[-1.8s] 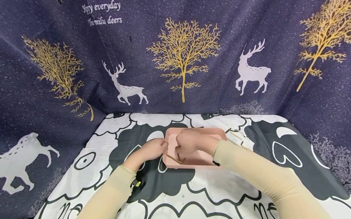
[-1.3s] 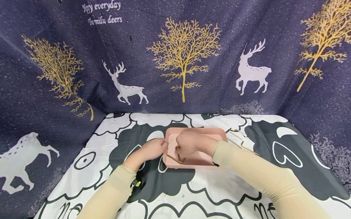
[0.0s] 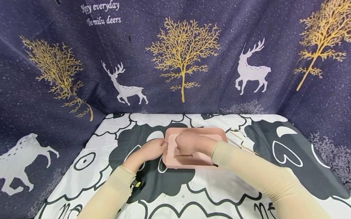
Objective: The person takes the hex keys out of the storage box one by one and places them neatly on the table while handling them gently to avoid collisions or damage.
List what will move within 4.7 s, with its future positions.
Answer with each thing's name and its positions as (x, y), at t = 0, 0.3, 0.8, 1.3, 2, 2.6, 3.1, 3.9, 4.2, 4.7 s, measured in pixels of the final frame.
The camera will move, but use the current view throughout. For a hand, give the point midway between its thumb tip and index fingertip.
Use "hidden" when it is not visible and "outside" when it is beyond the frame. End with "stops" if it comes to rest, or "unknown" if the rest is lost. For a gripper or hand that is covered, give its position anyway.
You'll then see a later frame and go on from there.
long metal hex key: hidden hidden hidden (179, 145) (179, 143) (179, 142) (182, 140) (195, 135) (201, 133) (214, 133)
right hand: (181, 149) (181, 150) (181, 151) (183, 148) (181, 148) (179, 146) (183, 144) (195, 138) (202, 136) (215, 136)

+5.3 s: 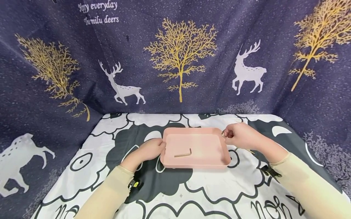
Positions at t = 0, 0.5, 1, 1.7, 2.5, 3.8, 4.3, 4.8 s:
long metal hex key: (225, 135) (233, 141) (235, 150) (235, 159) (236, 160) (242, 164) stops
right hand: (226, 139) (234, 147) (237, 156) (237, 162) (239, 164) (237, 155) (229, 146) (216, 141)

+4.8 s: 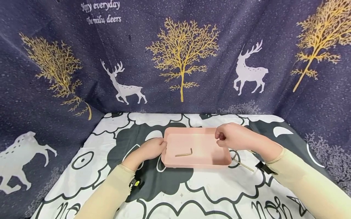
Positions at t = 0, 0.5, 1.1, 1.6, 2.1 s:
right hand: (218, 141) (208, 141) (199, 145) (194, 150) (188, 154)

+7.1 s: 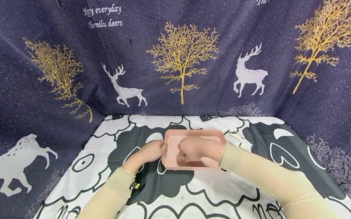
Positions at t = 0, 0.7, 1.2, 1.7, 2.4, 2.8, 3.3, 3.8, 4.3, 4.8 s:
short metal hex key: (183, 156) (191, 148) (201, 146) (216, 144) (236, 146) (243, 151) (249, 158) (249, 160) stops
right hand: (185, 155) (196, 150) (208, 147) (221, 146) (239, 149) (247, 155) (254, 163) (255, 166) stops

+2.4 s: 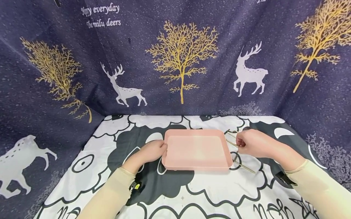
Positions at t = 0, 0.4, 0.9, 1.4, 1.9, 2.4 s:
short metal hex key: (236, 145) (244, 151) (249, 158) (249, 160) stops
right hand: (240, 149) (248, 155) (254, 162) (255, 166) stops

